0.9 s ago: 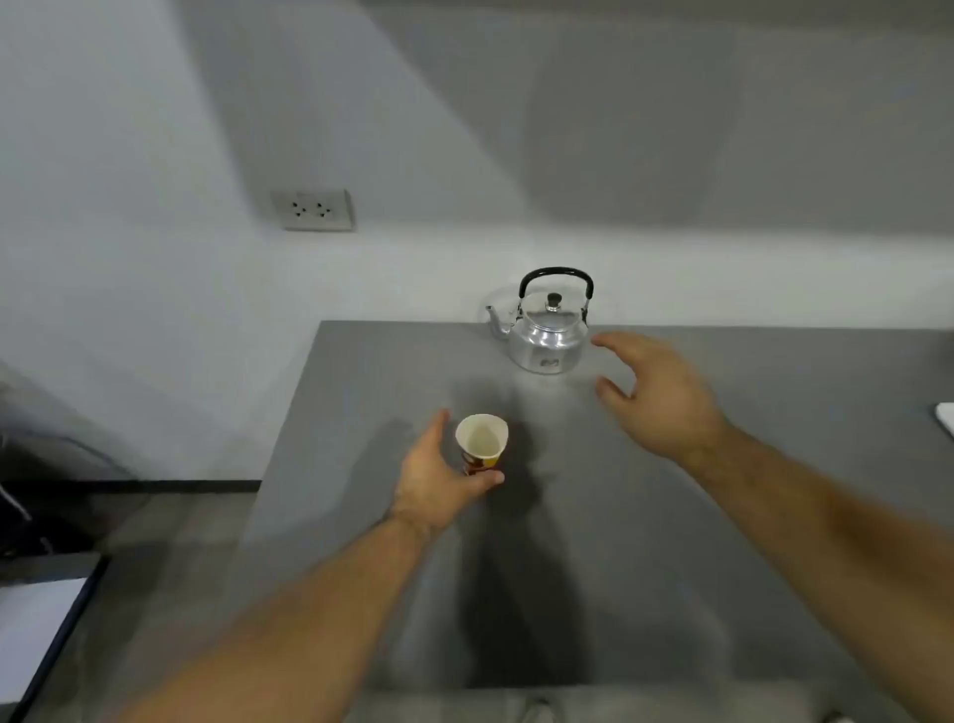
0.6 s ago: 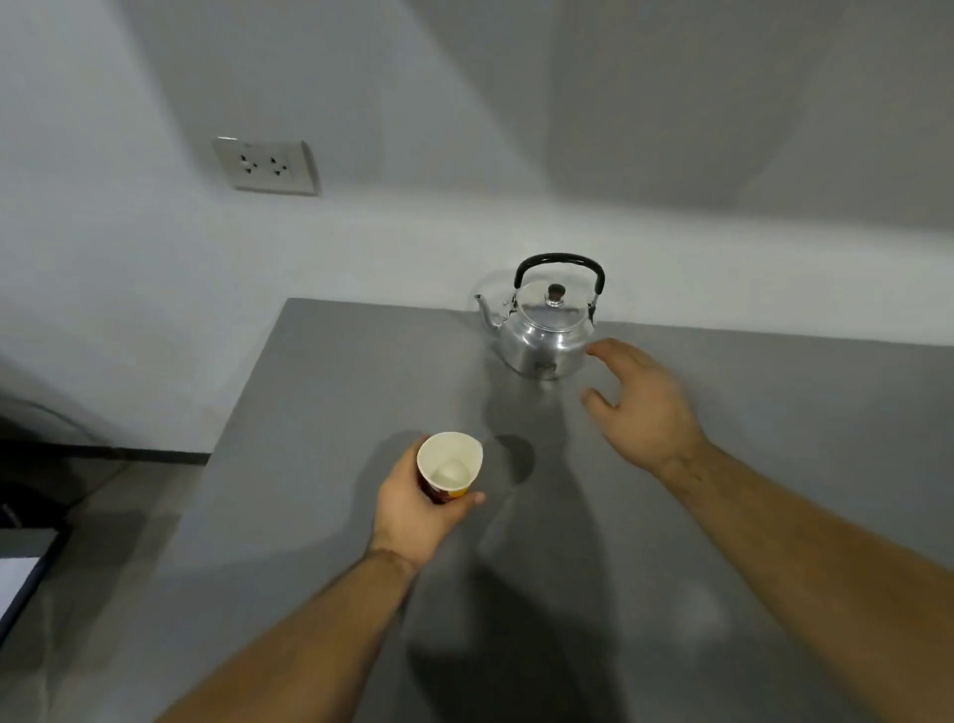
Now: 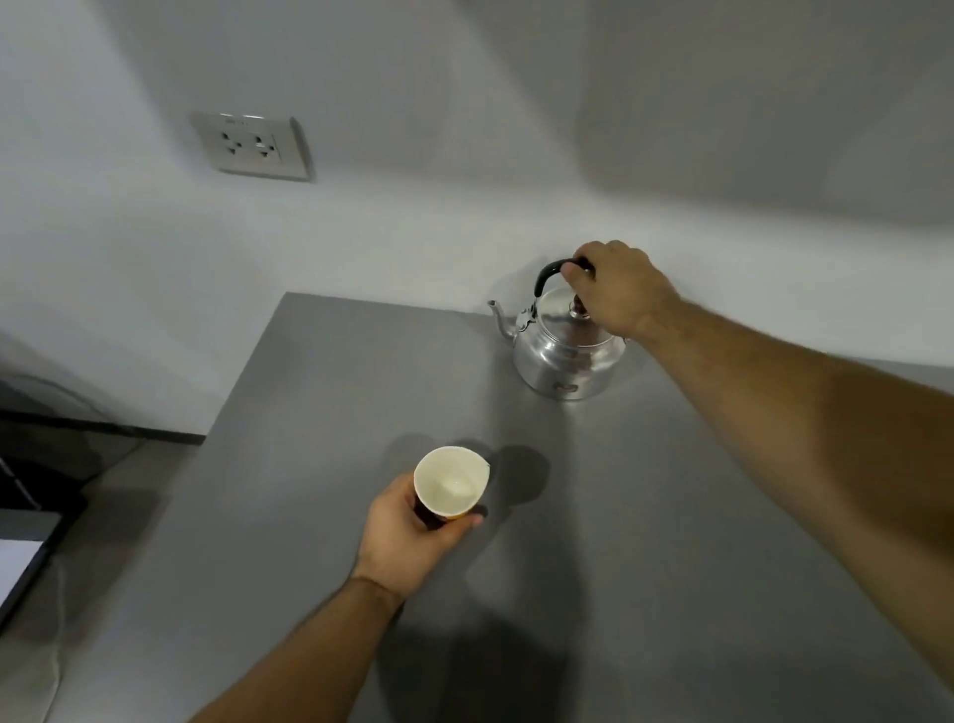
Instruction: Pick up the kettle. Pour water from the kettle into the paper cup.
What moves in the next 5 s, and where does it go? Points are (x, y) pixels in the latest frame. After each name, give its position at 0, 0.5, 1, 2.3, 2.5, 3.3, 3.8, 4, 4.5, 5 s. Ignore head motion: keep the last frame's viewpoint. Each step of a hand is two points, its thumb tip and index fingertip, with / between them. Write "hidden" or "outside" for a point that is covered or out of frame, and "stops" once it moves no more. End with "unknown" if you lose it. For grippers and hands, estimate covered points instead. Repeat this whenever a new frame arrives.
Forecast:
silver kettle with black handle: (568, 349) (576, 344) (580, 466) (620, 518) (616, 516) (609, 496) (612, 493) (613, 493) (607, 506) (592, 499)
right hand: (569, 265)/(577, 265) (591, 259)/(591, 275) (587, 364)/(567, 351) (491, 398)/(516, 423) (483, 399)/(515, 423) (463, 401)/(501, 424) (465, 408)/(509, 429) (468, 407)/(514, 427) (474, 405)/(513, 430) (565, 403)/(561, 412)

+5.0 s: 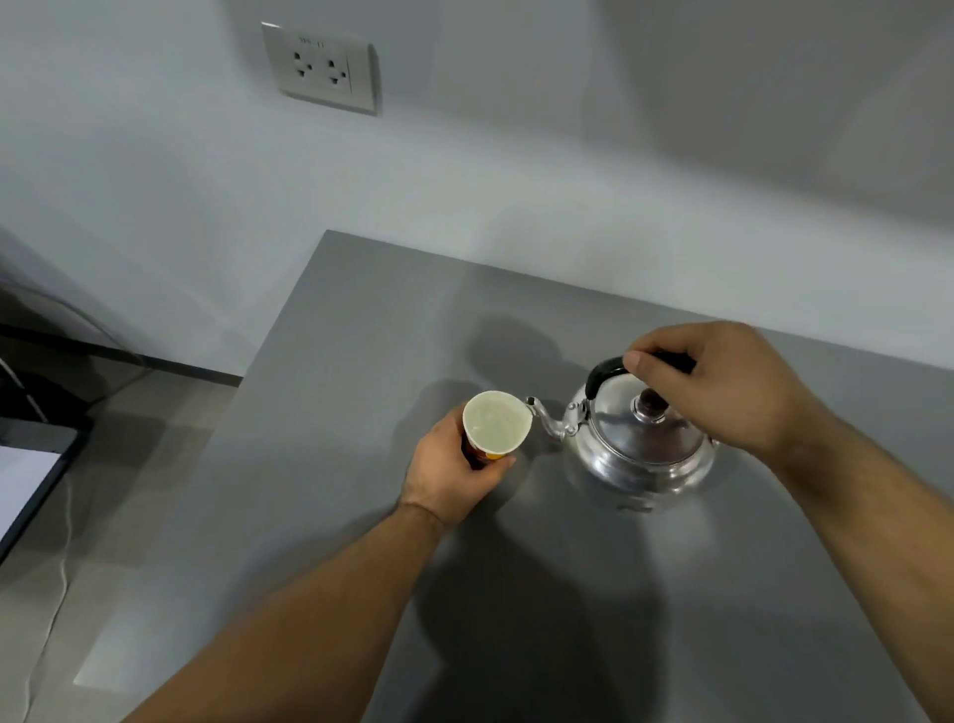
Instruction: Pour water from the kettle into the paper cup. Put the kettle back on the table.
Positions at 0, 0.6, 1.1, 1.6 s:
silver kettle with black handle: (639, 444) (598, 334) (608, 304) (609, 305)
right hand: (630, 354)/(620, 363) (624, 258)/(614, 272) (622, 226)/(616, 238) (626, 223)/(611, 230)

